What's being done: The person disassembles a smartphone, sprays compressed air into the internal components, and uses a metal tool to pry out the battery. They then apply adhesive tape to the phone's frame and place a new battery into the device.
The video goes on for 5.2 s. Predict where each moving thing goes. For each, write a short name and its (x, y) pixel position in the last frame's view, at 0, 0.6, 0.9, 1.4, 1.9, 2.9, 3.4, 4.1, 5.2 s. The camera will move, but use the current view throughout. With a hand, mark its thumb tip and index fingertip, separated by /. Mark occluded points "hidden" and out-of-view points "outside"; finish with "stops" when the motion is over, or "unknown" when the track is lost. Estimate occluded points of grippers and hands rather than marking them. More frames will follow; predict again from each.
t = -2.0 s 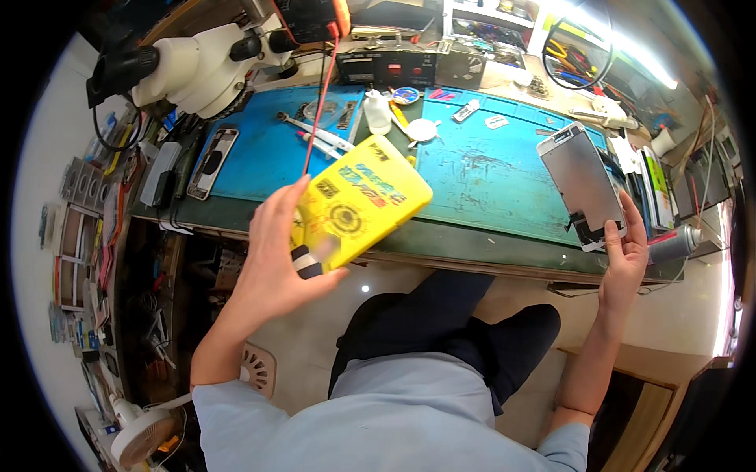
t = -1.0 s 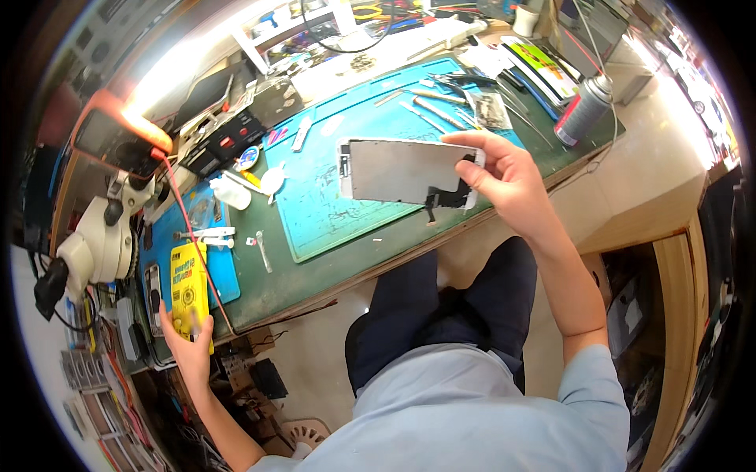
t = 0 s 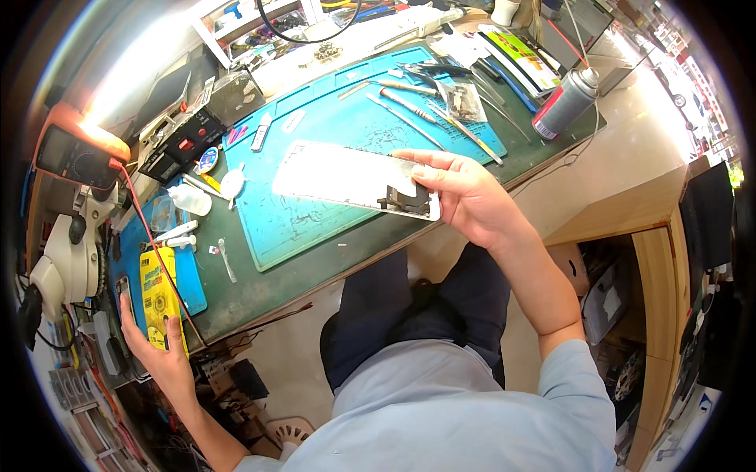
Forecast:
yellow plastic screen box: (161, 297) (161, 297) (161, 297) (161, 297) (161, 297) (161, 297) (157, 304) (265, 252) (259, 275)
white phone screen assembly: (357, 181) (319, 285) (322, 281) (367, 299) (324, 312) (344, 276) (369, 277) (383, 175) (382, 181)
left hand: (167, 314)/(124, 298) (317, 324)/(288, 293) (328, 312)/(333, 305) (321, 329)/(310, 321) (304, 324)/(294, 311) (201, 332)/(150, 323) (184, 336)/(139, 319) (268, 319)/(213, 245) (253, 336)/(245, 317)
right hand: (418, 171)/(393, 157) (365, 259)/(339, 240) (375, 259)/(349, 242) (376, 258)/(355, 262) (344, 308)/(328, 284) (360, 250)/(362, 238) (383, 252)/(385, 239) (397, 149)/(406, 142) (292, 293)/(292, 319)

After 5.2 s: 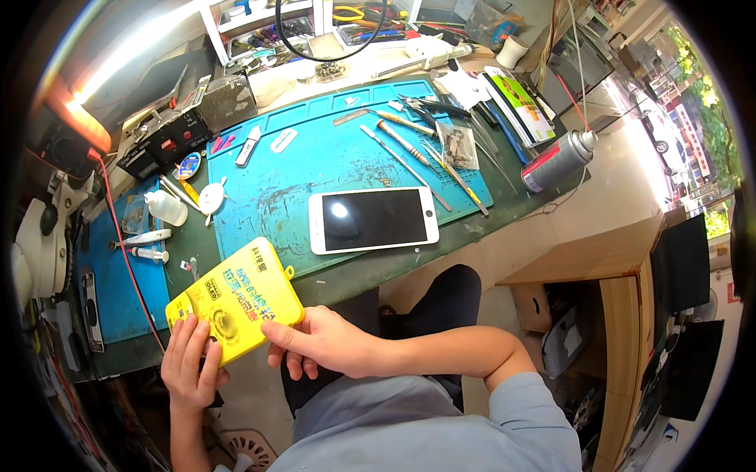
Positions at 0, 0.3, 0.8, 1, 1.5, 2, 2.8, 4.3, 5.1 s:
yellow plastic screen box: (234, 303) (234, 309) (224, 321) (221, 323) (213, 326) (177, 311) (160, 328) (440, 362) (440, 362)
black display panel: hidden hidden hidden hidden hidden (222, 305) (198, 294) (394, 246) (376, 221)
left hand: (221, 359)/(215, 340) (239, 358)/(219, 339) (247, 359)/(221, 327) (250, 363)/(221, 329) (254, 350)/(224, 322) (145, 275)/(123, 256) (153, 296)/(109, 273) (371, 277)/(364, 253) (349, 270)/(345, 240)
right hand: (266, 325)/(262, 347) (274, 325)/(268, 357) (272, 348)/(269, 344) (285, 313)/(283, 335) (292, 279)/(294, 317) (280, 286)/(257, 258) (244, 284)/(221, 276) (494, 222)/(487, 180) (402, 257)/(395, 233)

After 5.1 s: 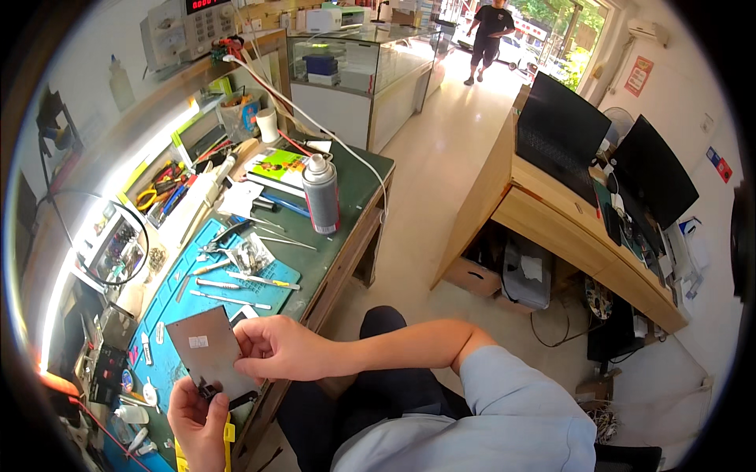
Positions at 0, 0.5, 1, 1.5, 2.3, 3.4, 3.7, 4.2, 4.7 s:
black display panel: (213, 358) (231, 374) (230, 374) (257, 406) (254, 406) (253, 406) (252, 405) (240, 400) (236, 400)
left hand: (223, 395)/(210, 379) (211, 402)/(204, 402) (213, 404)/(206, 403) (221, 423)/(223, 421) (227, 434)/(205, 397) (240, 428)/(233, 413) (238, 425)/(226, 410) (234, 425)/(213, 400) (226, 418)/(199, 392)
right hand: (239, 369)/(229, 356) (247, 381)/(232, 370) (248, 381)/(235, 373) (250, 357)/(237, 364) (258, 420)/(226, 397) (258, 421)/(235, 405) (259, 420)/(233, 402) (255, 416)/(235, 399) (250, 413)/(240, 394)

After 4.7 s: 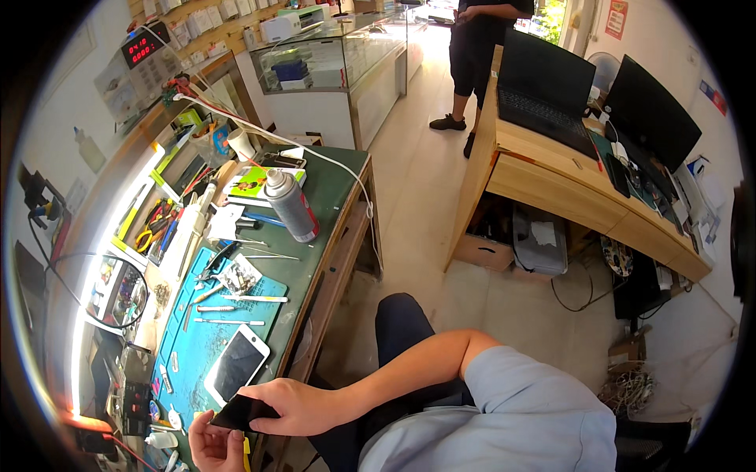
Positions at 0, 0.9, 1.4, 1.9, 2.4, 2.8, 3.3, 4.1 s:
black display panel: (244, 415) (211, 324) (219, 311) (216, 304) (215, 308) (216, 310) stops
left hand: (239, 433)/(213, 412) (213, 416)/(189, 390) (206, 388)/(191, 364) (208, 397)/(192, 367) (156, 428)/(135, 410) (159, 438)/(138, 421) stops
right hand: (255, 426)/(245, 409) (205, 345)/(202, 329) (220, 328)/(216, 320) (217, 321)/(209, 313) (214, 323)/(216, 318) stops

